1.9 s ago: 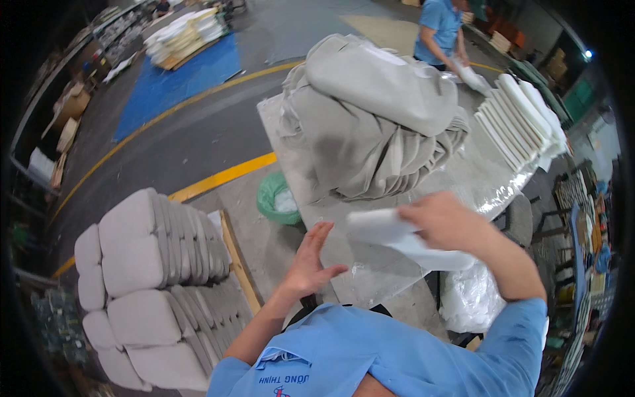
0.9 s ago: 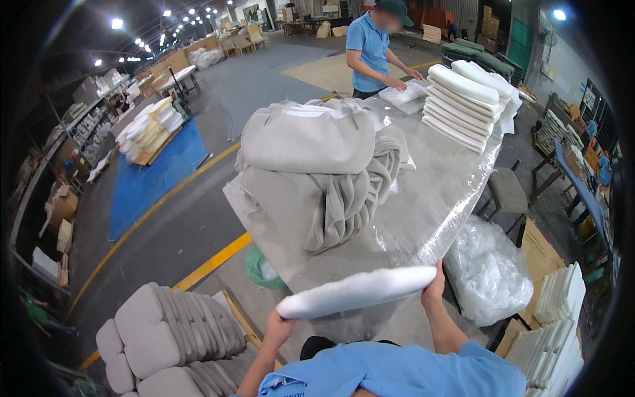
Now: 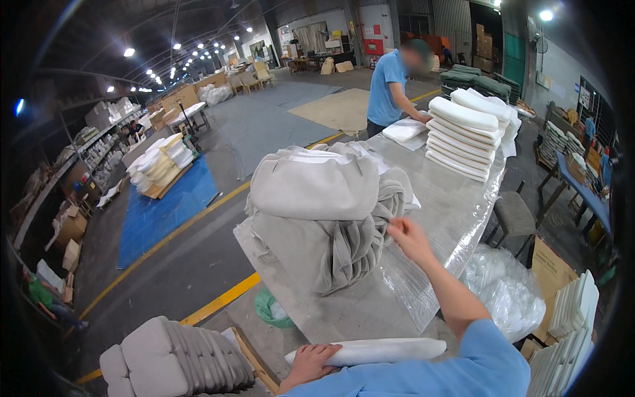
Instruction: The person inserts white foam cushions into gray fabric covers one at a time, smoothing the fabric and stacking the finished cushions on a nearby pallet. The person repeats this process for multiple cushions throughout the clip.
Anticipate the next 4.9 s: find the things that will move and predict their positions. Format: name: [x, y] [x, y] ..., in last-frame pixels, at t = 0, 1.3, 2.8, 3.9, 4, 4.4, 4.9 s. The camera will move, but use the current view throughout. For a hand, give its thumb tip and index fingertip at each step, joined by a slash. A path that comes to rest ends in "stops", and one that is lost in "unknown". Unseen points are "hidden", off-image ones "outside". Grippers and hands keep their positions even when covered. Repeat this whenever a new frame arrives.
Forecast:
gray fabric cover: hidden [347, 289] [331, 288] [351, 286] [350, 279] [370, 287] [389, 292]
left hand: [336, 369]/[338, 346] [351, 258]/[345, 257] [327, 309]/[329, 322] [299, 264]/[297, 275] [300, 269]/[305, 278] [337, 317]/[353, 303] [324, 305]/[345, 297]
right hand: [388, 229]/[391, 226] [388, 334]/[381, 331] [367, 256]/[366, 222] [384, 255]/[384, 252] [390, 248]/[383, 249] [391, 249]/[383, 251] [437, 282]/[434, 274]

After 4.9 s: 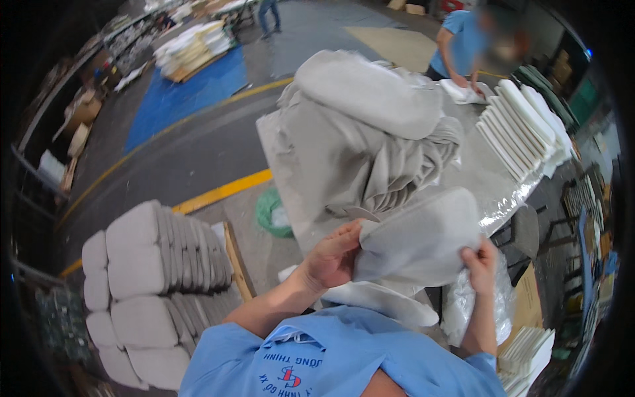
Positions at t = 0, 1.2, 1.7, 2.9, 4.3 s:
gray fabric cover: [419, 241] [402, 305] [370, 281] [346, 278] [348, 286]
left hand: [353, 231]/[377, 229] [340, 284]/[359, 286] [308, 286]/[317, 280] [298, 293]/[301, 276] [294, 276]/[301, 271]
right hand: [461, 252]/[460, 242] [366, 292]/[366, 291] [309, 270]/[315, 271] [410, 281]/[398, 264] [419, 335]/[421, 327]

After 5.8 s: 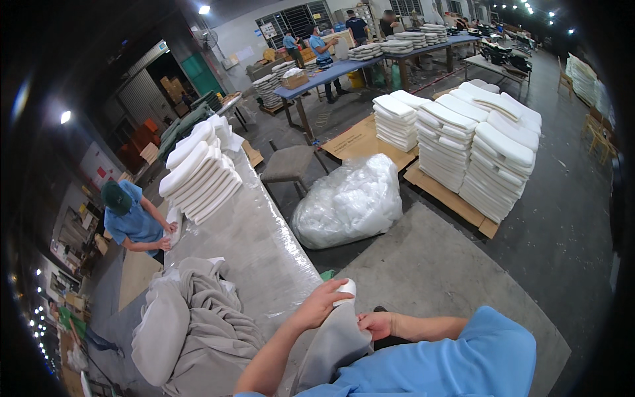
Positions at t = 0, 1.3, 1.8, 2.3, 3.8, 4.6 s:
gray fabric cover: [332, 345] [334, 358] [330, 358] [330, 355] [327, 357] [322, 354]
left hand: [340, 306]/[351, 295] [325, 331]/[330, 325] [317, 337]/[331, 329] [341, 322]/[339, 329] [335, 327]/[331, 323] [342, 325]/[338, 325]
right hand: [353, 329]/[338, 330] [360, 333]/[351, 331] [353, 334]/[342, 331] [344, 326]/[346, 319] [357, 327]/[355, 326] [350, 326]/[343, 327]

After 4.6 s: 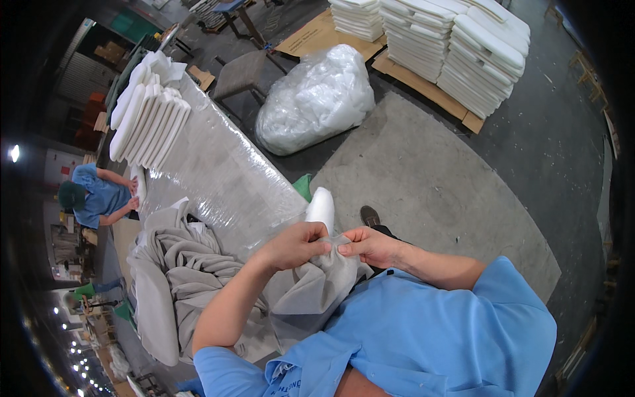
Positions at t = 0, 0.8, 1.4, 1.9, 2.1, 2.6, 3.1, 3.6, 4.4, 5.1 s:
white foam cushion: [320, 210] [320, 210] [320, 210] [320, 199] [320, 199] hidden hidden hidden [322, 249] [324, 252]
gray fabric cover: [313, 288] [308, 288] [304, 281] [299, 272] [299, 264] [311, 245] [321, 250] [327, 261] [352, 264] [332, 268]
left hand: [329, 248]/[324, 248] [327, 239]/[315, 238] [324, 243]/[311, 246] [325, 217]/[315, 214] [324, 208]/[317, 208] [334, 186]/[332, 199] [341, 198]/[338, 213] [348, 202]/[343, 213] [359, 203]/[359, 213] [305, 255]/[303, 258]
right hand: [339, 248]/[331, 249] [333, 246]/[341, 241] [333, 238]/[335, 239] [326, 215]/[325, 214] [326, 207]/[320, 204] [339, 187]/[338, 197] [343, 208]/[340, 211] [351, 198]/[346, 206] [359, 217]/[354, 225] [342, 218]/[337, 225]

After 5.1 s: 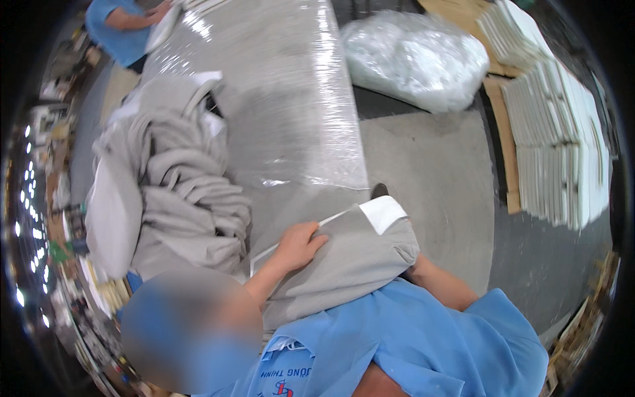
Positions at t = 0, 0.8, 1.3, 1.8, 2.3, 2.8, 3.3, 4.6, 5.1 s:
white foam cushion: [342, 238] [304, 266] [219, 284] [297, 168] [340, 227] [338, 221] [308, 255] hidden hidden
gray fabric cover: [342, 263] [310, 267] [289, 252] [336, 218] [342, 249] [348, 261] [357, 267] [319, 238] [309, 231]
left hand: [326, 235]/[319, 232] [259, 285]/[269, 272] [260, 313]/[243, 296] [292, 179]/[298, 161] [328, 228]/[320, 224] [348, 219]/[346, 225] [351, 229]/[348, 225] [326, 203]/[330, 209] [323, 193]/[330, 200]
right hand: [383, 218]/[373, 220] [373, 280]/[331, 268] [379, 289]/[352, 241] [348, 298]/[361, 236] [388, 263]/[385, 259] [365, 204]/[366, 199] [380, 227]/[383, 225] [363, 200]/[357, 191] [360, 197]/[362, 198]

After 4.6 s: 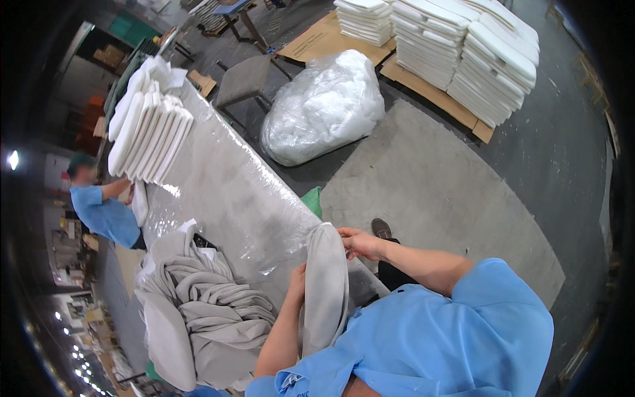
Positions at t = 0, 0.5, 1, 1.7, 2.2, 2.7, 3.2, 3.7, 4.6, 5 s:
white foam cushion: hidden hidden hidden [347, 242] [346, 265] [355, 245] [346, 250] [361, 242] [345, 243] [346, 243]
gray fabric cover: [325, 288] [313, 287] [347, 277] [364, 285] [379, 269] [360, 280] [347, 284] [367, 280] [338, 284] [362, 280]
left hand: [313, 261]/[321, 263] [306, 255]/[317, 257] [322, 246]/[323, 253] [341, 250]/[342, 257] [346, 244]/[345, 254] [332, 249]/[335, 256] [325, 250]/[328, 261] [338, 234]/[340, 245] [331, 232]/[330, 242] [349, 239]/[345, 240]
right hand: [334, 241]/[330, 238] [330, 240]/[333, 239] [358, 228]/[344, 230] [364, 240]/[352, 241] [370, 235]/[363, 242] [361, 231]/[354, 245] [359, 231]/[352, 252] [370, 241]/[366, 255] [355, 244]/[355, 249] [358, 224]/[360, 225]

